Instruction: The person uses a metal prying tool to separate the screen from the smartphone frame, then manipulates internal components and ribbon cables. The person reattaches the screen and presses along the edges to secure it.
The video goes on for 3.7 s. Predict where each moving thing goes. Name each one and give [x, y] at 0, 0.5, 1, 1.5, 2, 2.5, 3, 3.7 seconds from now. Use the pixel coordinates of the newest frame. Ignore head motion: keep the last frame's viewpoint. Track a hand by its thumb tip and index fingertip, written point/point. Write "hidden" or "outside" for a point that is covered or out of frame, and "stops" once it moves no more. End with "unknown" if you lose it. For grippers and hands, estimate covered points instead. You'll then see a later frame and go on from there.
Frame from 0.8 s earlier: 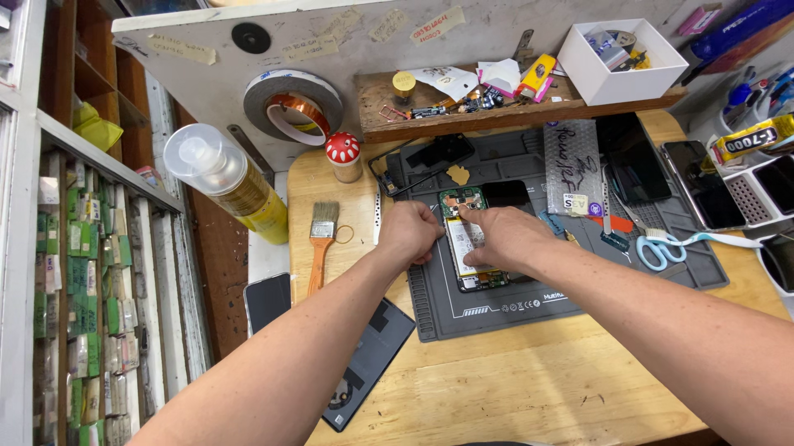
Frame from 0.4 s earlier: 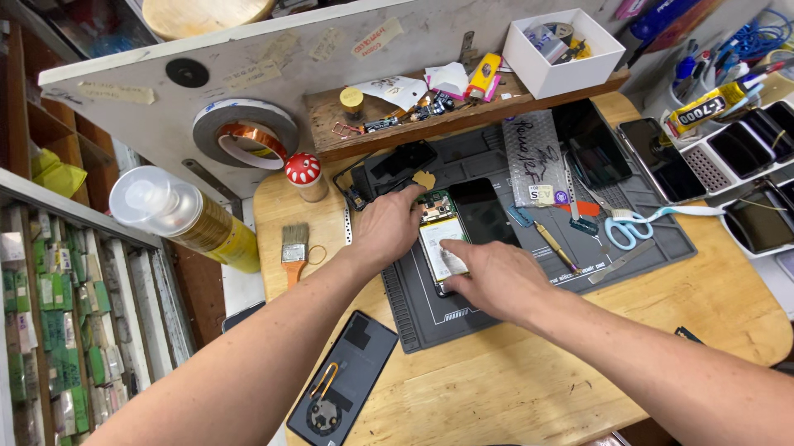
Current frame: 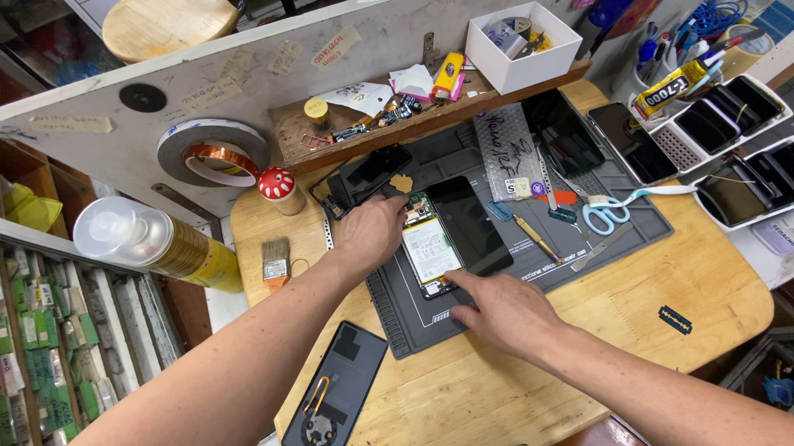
left hand: [401, 215]/[403, 199] [404, 215]/[402, 203] [399, 213]/[378, 201] [415, 232]/[400, 241] [418, 232]/[398, 242] [424, 232]/[410, 229] [412, 223]/[397, 237] [425, 236]/[426, 232]
right hand: [456, 314]/[448, 272] [456, 294]/[459, 252] [471, 273]/[485, 233] [477, 256]/[498, 225] [480, 259]/[500, 228] [487, 261]/[501, 235] [470, 272]/[509, 225] [495, 238]/[496, 235]

